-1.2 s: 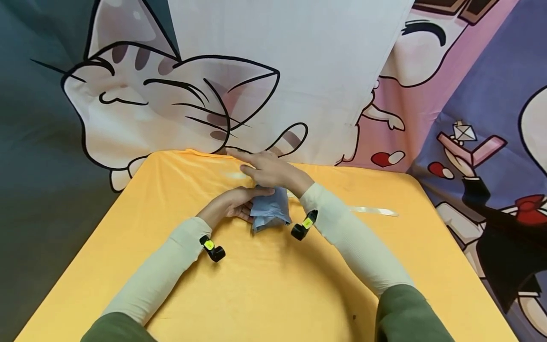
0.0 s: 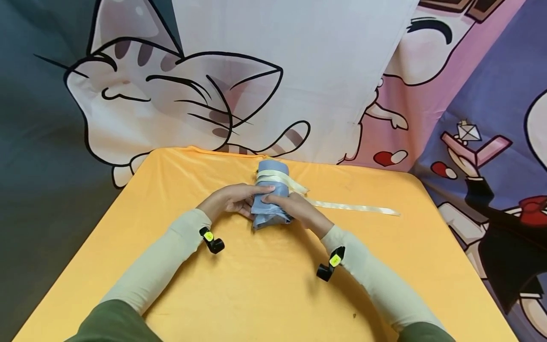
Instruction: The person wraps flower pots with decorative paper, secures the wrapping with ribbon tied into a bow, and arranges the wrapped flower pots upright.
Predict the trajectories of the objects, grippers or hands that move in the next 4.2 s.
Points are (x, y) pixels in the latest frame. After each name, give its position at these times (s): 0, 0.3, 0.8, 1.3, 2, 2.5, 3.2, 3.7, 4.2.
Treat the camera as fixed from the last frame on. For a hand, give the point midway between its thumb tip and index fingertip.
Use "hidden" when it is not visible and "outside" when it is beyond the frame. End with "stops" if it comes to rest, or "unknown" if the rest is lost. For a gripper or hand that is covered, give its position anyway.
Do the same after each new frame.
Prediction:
left hand: (268, 197) (255, 189) (244, 184) (205, 182) (186, 196) (204, 183) (271, 180) (250, 182) (247, 186)

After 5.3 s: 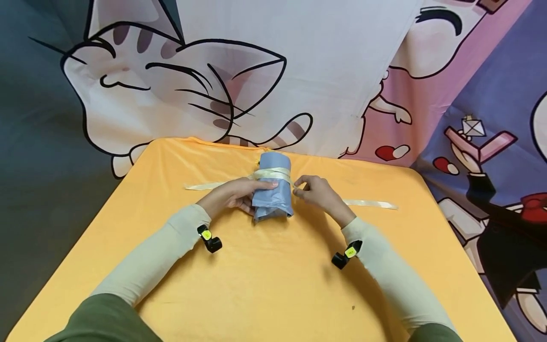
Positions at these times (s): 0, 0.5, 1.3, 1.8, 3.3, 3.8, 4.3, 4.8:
right hand: (295, 189) (282, 167) (284, 165) (285, 171) (277, 156) (287, 172) (308, 173) (290, 181)

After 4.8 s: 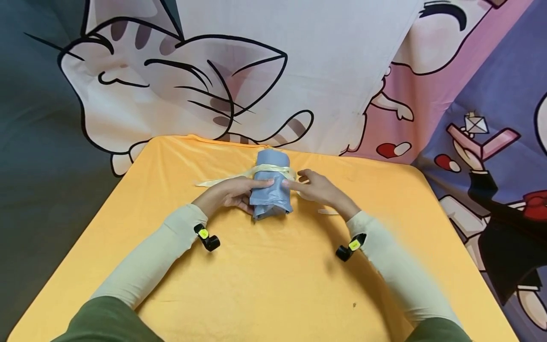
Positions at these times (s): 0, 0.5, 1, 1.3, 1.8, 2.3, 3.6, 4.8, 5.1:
left hand: (268, 188) (267, 188) (262, 190) (256, 172) (252, 184) (246, 187) (228, 186) (261, 180) (261, 180)
right hand: (291, 179) (281, 194) (277, 195) (278, 196) (283, 197) (302, 187) (307, 188) (280, 185) (280, 186)

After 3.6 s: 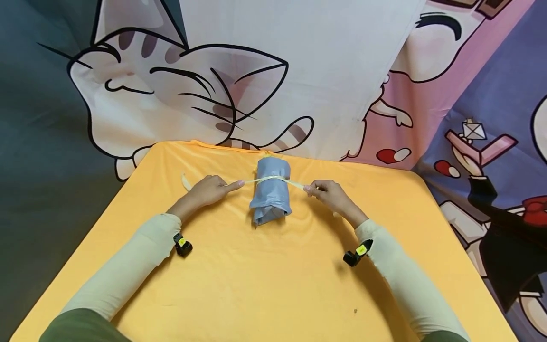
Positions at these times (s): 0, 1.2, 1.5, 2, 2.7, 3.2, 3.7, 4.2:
left hand: (229, 190) (262, 184) (262, 185) (254, 191) (253, 192) (251, 195) (253, 193) (252, 180)
right hand: (307, 192) (281, 189) (281, 190) (288, 197) (303, 194) (364, 183) (326, 178) (279, 188)

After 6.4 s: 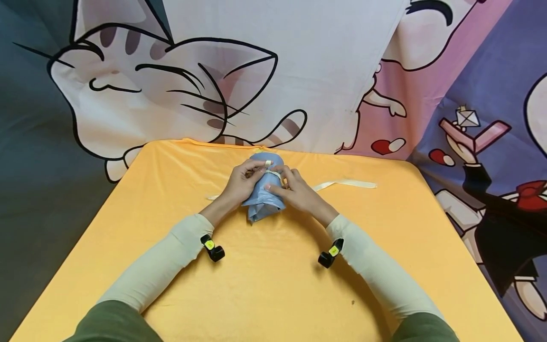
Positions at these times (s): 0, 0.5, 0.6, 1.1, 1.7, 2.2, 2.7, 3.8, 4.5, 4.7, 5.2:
cream satin ribbon: (271, 171) (273, 172) (273, 172) (273, 172) (274, 172) (274, 170) (268, 168) (260, 174) (260, 168) stops
left hand: (267, 167) (265, 169) (264, 168) (264, 170) (264, 171) (265, 171) (258, 172) (254, 159) (202, 168) (213, 172) (245, 166)
right hand: (268, 177) (311, 179) (327, 185) (352, 186) (292, 143) (263, 151) (263, 173) stops

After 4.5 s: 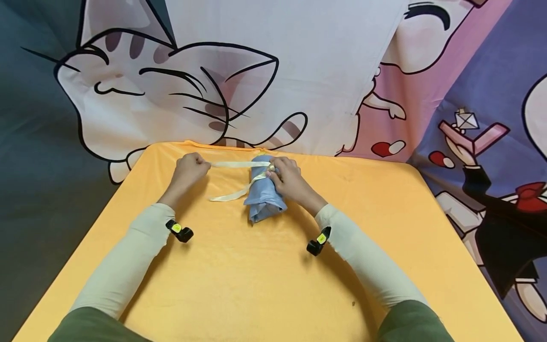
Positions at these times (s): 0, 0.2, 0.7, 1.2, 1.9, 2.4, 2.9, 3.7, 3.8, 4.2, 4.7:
flower pot wrapped in blue paper: (264, 188) (264, 188) (264, 187) (264, 187) (265, 188) (265, 183) (263, 176) (267, 196) (265, 192) stops
cream satin ribbon: (261, 170) (261, 171) (261, 170) (260, 171) (258, 175) (265, 180) (270, 182) (282, 191) (275, 184) stops
left hand: (204, 169) (215, 173) (246, 168) (227, 171) (246, 193) (266, 195) (288, 198) unknown

